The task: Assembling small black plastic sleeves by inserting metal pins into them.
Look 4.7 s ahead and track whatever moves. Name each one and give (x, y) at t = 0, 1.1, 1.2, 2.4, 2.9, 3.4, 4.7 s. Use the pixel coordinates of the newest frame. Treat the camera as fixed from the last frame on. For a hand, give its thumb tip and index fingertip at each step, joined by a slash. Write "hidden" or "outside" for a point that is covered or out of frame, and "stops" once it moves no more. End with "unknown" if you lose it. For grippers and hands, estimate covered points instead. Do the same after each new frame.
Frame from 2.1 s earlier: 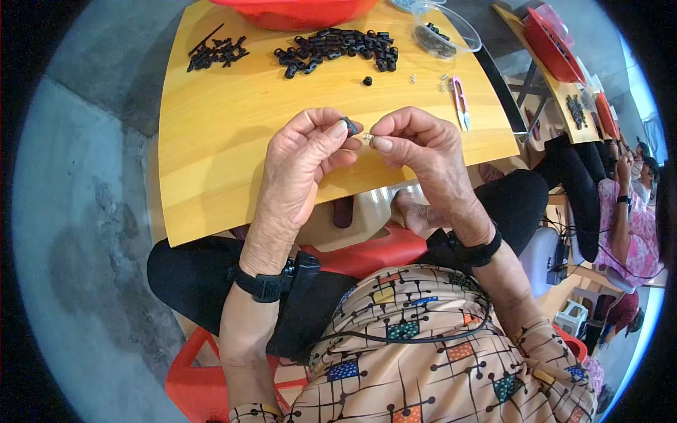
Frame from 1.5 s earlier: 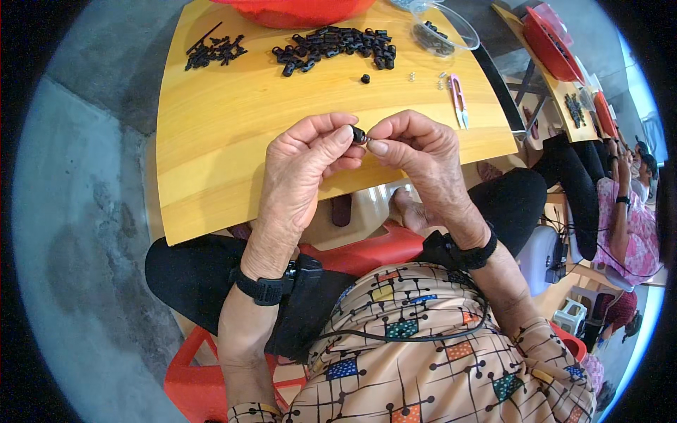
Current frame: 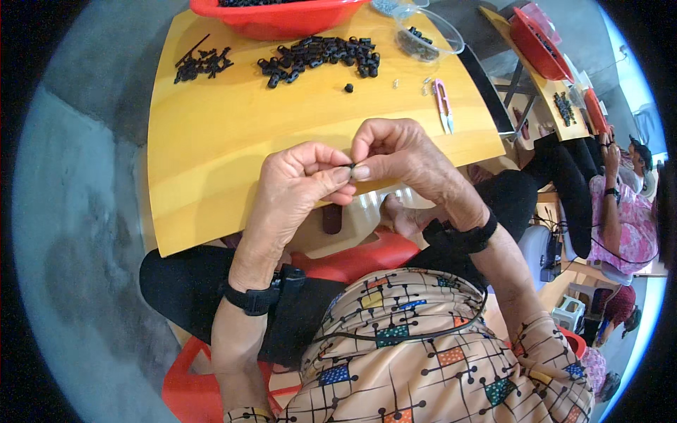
black plastic sleeve: (350, 169) (336, 151) (336, 152) (364, 175) (379, 215) (389, 210) (401, 64)
small black plastic plug: (348, 88) (353, 114) (354, 115) (369, 175) (381, 215) (390, 210) (397, 63)
left hand: (344, 169)/(347, 163) (324, 151)/(331, 145) (325, 151)/(331, 145) (353, 173)/(356, 166) (370, 213)/(369, 210) (379, 205)/(375, 204) (315, 149)/(327, 142)
right hand: (355, 168)/(361, 164) (358, 114)/(362, 110) (359, 114)/(363, 112) (372, 172)/(377, 165) (386, 222)/(393, 203) (391, 208)/(400, 203) (407, 63)/(416, 68)

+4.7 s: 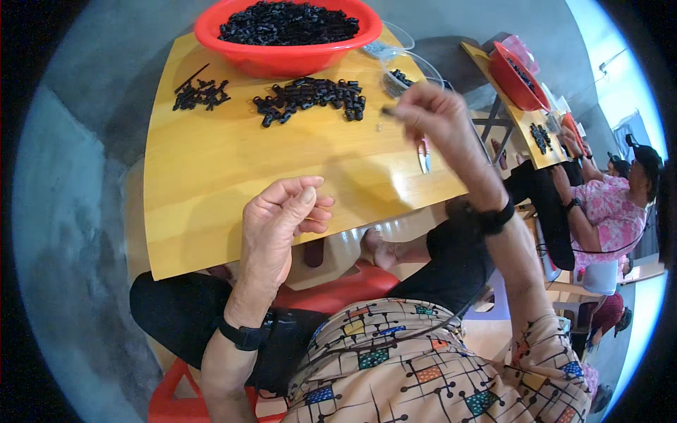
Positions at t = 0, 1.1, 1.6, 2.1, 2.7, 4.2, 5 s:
black plastic sleeve: hidden (326, 118) (326, 118) (337, 144) (359, 166) (361, 168) (335, 174)
small metal spring pin: (379, 127) (379, 127) (379, 127) (379, 127) (379, 127) (379, 127) (371, 162)
left hand: (309, 189)/(319, 183) (301, 182)/(308, 176) (306, 185)/(312, 179) (308, 190)/(315, 183) (332, 175)/(333, 166) (357, 176)/(354, 165) (337, 178)/(336, 167)
right hand: (393, 110)/(401, 115) (364, 104)/(350, 96) (352, 125)/(344, 112) (347, 147)/(343, 139) (365, 175)/(358, 163) (391, 161)/(391, 147) (376, 160)/(377, 159)

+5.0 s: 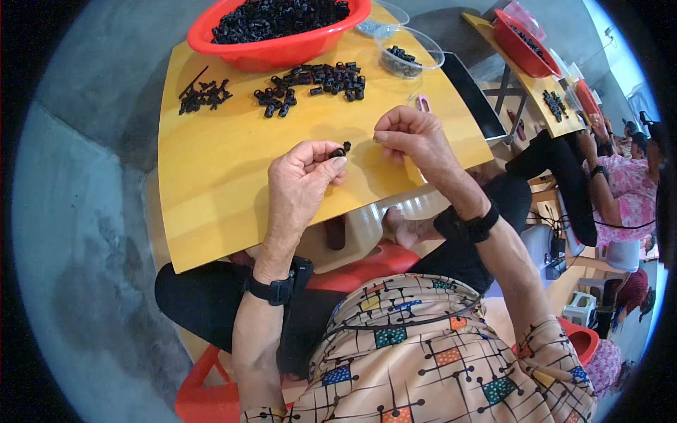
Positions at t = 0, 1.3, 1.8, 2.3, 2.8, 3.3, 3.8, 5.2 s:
black plastic sleeve: (337, 153) (349, 175) (347, 177) (346, 178) (330, 167) (331, 166) (342, 173) (375, 214)
small black plastic plug: (347, 146) (347, 146) (347, 146) (347, 146) (347, 149) (362, 152) (353, 168) (378, 214)
left hand: (340, 157)/(339, 147) (353, 181)/(350, 174) (350, 181)/(347, 176) (348, 186)/(347, 180) (326, 170)/(330, 163) (326, 170)/(330, 162) (339, 178)/(341, 171) (374, 219)/(372, 218)
right hand: (379, 136)/(380, 136) (359, 175)/(358, 170) (356, 177)/(359, 173) (366, 167)/(367, 164) (359, 151)/(357, 148) (363, 157)/(358, 148) (360, 169)/(356, 159) (381, 226)/(388, 218)

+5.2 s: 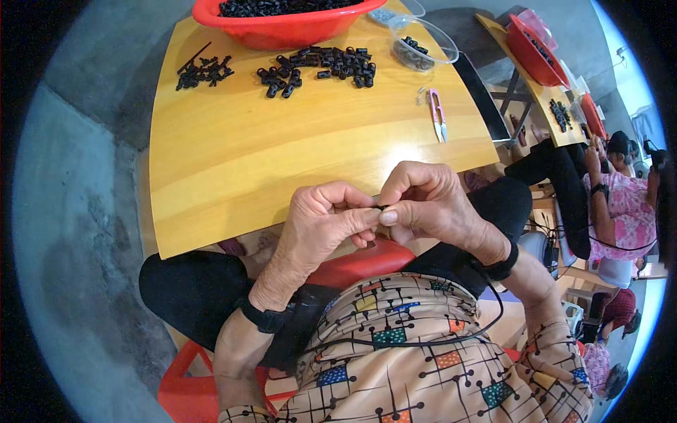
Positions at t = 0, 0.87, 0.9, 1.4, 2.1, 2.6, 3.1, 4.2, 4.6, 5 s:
black plastic sleeve: (379, 208) (376, 202) (376, 203) (378, 212) (381, 222) (372, 196) (372, 206) hidden hidden hidden
small black plastic plug: (383, 208) (384, 200) (384, 200) (381, 212) (384, 222) (377, 195) (375, 205) hidden hidden hidden
left hand: (376, 213)/(374, 212) (373, 206)/(371, 204) (373, 205)/(371, 203) (375, 215)/(374, 210) (383, 224)/(379, 223) (361, 197)/(365, 193) (365, 199)/(368, 204) (348, 168)/(350, 160) (351, 176)/(353, 168) (350, 178)/(353, 170)
right hand: (385, 222)/(393, 213) (390, 196)/(387, 196) (391, 197)/(387, 196) (386, 215)/(392, 210) (385, 228)/(393, 216) (396, 184)/(373, 185) (384, 195)/(370, 192) (425, 35)/(420, 25) (353, 98)/(341, 81) (372, 113)/(363, 96)

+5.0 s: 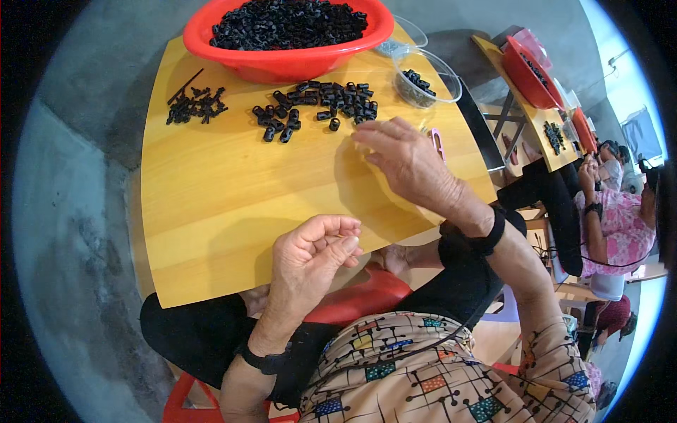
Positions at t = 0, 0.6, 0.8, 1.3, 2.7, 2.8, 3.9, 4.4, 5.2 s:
black plastic sleeve: hidden hidden hidden hidden hidden hidden (369, 178) (361, 198) (341, 201)
left hand: (354, 237)/(356, 226) (356, 246)/(359, 234) (359, 246)/(361, 233) (359, 252)/(360, 239) (359, 246)/(361, 235) (358, 248)/(361, 237) (366, 188)/(370, 166) (353, 201)/(354, 190) (337, 197)/(347, 190)
right hand: (374, 161)/(365, 142) (365, 146)/(350, 123) (366, 125)/(354, 110) (339, 110)/(328, 104) (353, 165)/(351, 157) (361, 180)/(354, 169) (414, 148)/(415, 144) (410, 179)/(412, 174) (377, 205)/(375, 200)

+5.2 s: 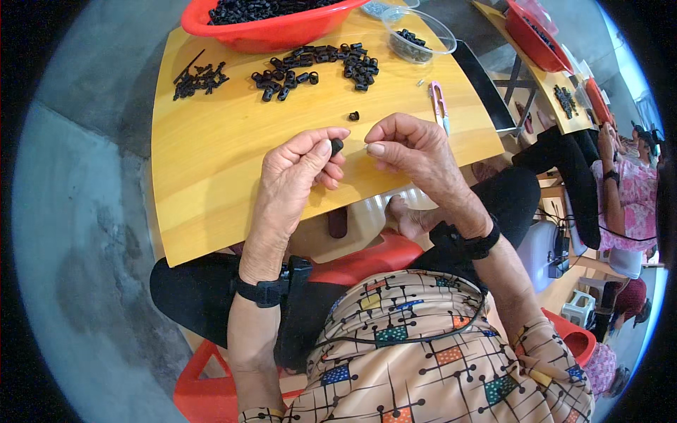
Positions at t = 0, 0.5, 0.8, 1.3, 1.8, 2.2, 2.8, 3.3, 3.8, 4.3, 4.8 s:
black plastic sleeve: (335, 147) (332, 144) (342, 156) (352, 168) (356, 182) (356, 184) (358, 185) (354, 182) (351, 177) (344, 169) (341, 166)
small metal spring pin: (366, 148) (350, 153) (348, 160) (355, 167) hidden hidden hidden hidden hidden hidden hidden
left hand: (330, 142)/(342, 137) (321, 133)/(331, 132) (331, 148)/(338, 145) (346, 166)/(350, 158) (350, 180)/(354, 171) (352, 182)/(357, 178) (355, 184)/(358, 177) (356, 183)/(358, 178) (350, 181)/(357, 174) (339, 173)/(344, 164) (336, 170)/(341, 161)
right hand: (372, 150)/(370, 146) (356, 161)/(355, 146) (353, 166)/(356, 151) (362, 175)/(367, 162) (364, 187)/(368, 173) (364, 186)/(363, 172) (365, 192)/(363, 177) (359, 183)/(365, 173) (360, 173)/(362, 171) (366, 111)/(369, 103) (362, 126)/(368, 117)

